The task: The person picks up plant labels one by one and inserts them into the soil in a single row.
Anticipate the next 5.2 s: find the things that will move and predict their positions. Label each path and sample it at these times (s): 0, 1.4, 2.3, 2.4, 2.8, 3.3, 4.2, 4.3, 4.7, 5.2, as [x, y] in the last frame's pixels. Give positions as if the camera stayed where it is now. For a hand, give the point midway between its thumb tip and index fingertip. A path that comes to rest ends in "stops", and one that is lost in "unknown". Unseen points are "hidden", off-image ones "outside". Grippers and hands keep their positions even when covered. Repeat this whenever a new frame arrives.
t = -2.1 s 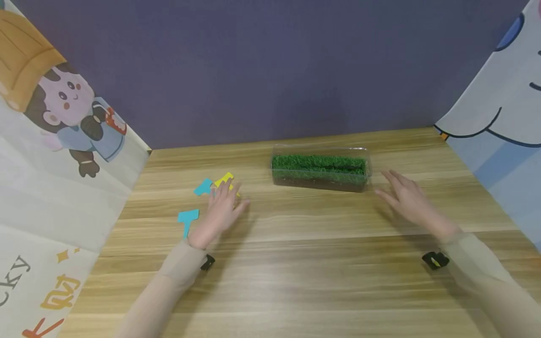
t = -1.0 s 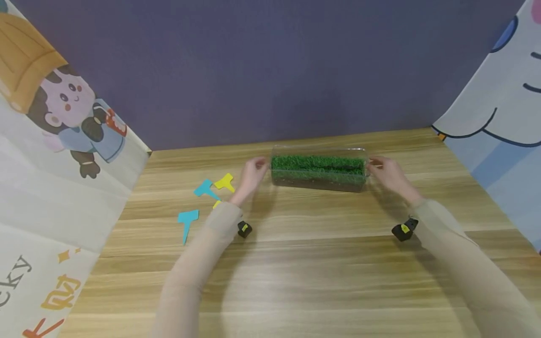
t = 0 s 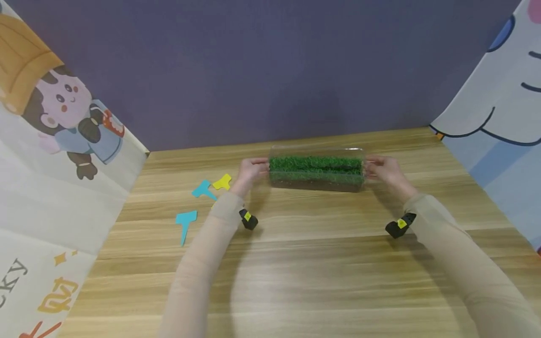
clear planter with green grass: [317, 170] [300, 189] [296, 203] stops
left hand: [269, 162] [249, 189] [243, 205] [243, 205] [242, 209] [241, 209] [228, 181] stops
right hand: [371, 161] [355, 179] [353, 192] stops

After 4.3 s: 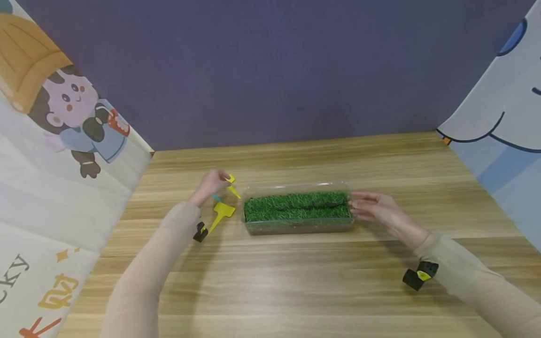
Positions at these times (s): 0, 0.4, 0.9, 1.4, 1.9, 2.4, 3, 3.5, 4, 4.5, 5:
yellow T-shaped plant label: [230, 185] [230, 185] [229, 185] [224, 190] [227, 188] [231, 180] [230, 176] [230, 172] [236, 159] [251, 154] [276, 160]
left hand: [231, 181] [229, 178] [230, 181] [226, 187] [227, 188] [229, 178] [231, 168] [230, 163] [238, 149] [255, 144] [280, 151]

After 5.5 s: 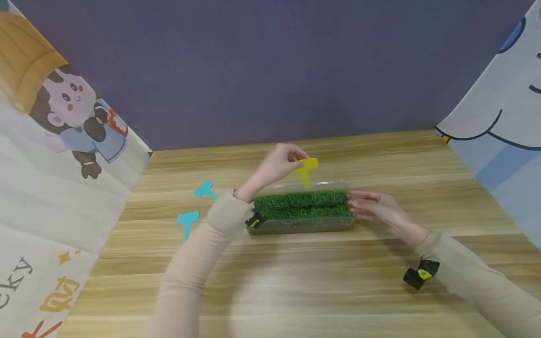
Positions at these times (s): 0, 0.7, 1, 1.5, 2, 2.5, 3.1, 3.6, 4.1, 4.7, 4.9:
yellow T-shaped plant label: [305, 169] [327, 178] [334, 183] [339, 175] [340, 177] [339, 184] [338, 185] [332, 210] [327, 226] [332, 211] [330, 212]
left hand: [310, 162] [333, 170] [340, 175] [348, 168] [348, 172] [346, 179] [344, 179] [336, 206] [331, 226] [338, 209] [331, 206]
right hand: [358, 198] [358, 192] [359, 192] [360, 179] [360, 179] [360, 186] [360, 186] [354, 214] [348, 233] [354, 215] [353, 215]

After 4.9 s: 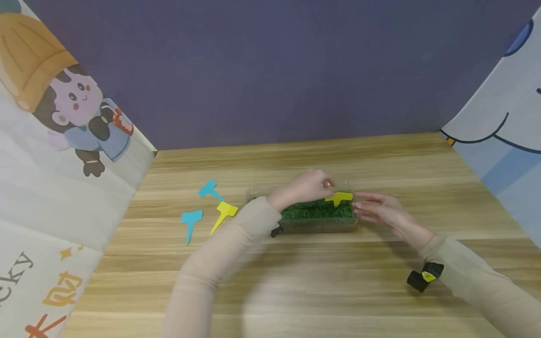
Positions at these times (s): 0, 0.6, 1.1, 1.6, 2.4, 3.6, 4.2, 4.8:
left hand: [339, 191] [313, 181] [287, 174] [252, 172] [222, 173] [208, 184] [208, 190] [208, 192]

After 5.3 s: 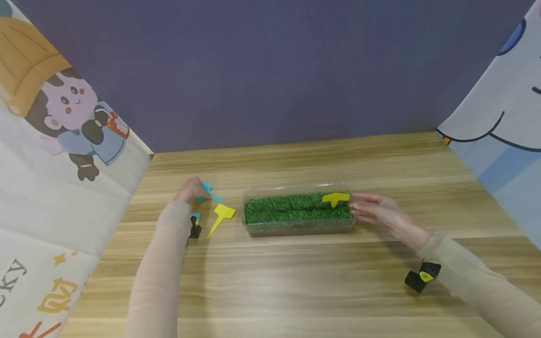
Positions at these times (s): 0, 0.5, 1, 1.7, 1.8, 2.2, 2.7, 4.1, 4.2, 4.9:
blue T-shaped plant label: [209, 193] [208, 192] [208, 187] [213, 175] [214, 174] [220, 168] [227, 163] [276, 171] [279, 171] [294, 183]
left hand: [208, 197] [204, 189] [203, 179] [209, 166] [209, 164] [216, 158] [225, 152] [278, 161] [281, 162] [300, 174]

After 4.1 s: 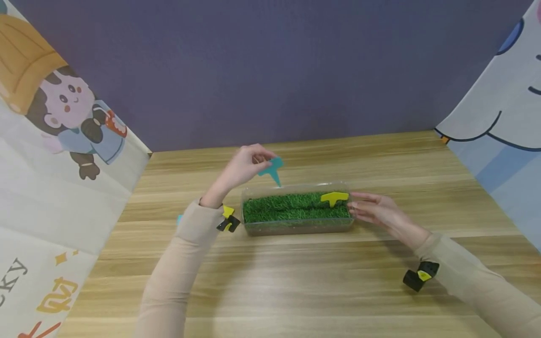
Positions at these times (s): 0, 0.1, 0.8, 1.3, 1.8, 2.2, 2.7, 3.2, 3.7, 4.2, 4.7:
blue T-shaped plant label: [273, 170] [275, 171] [292, 182] [299, 190] [302, 193] [304, 195] [305, 197] stops
left hand: [276, 161] [279, 161] [298, 174] [307, 182] [310, 186] [311, 190] [312, 193] [314, 196] stops

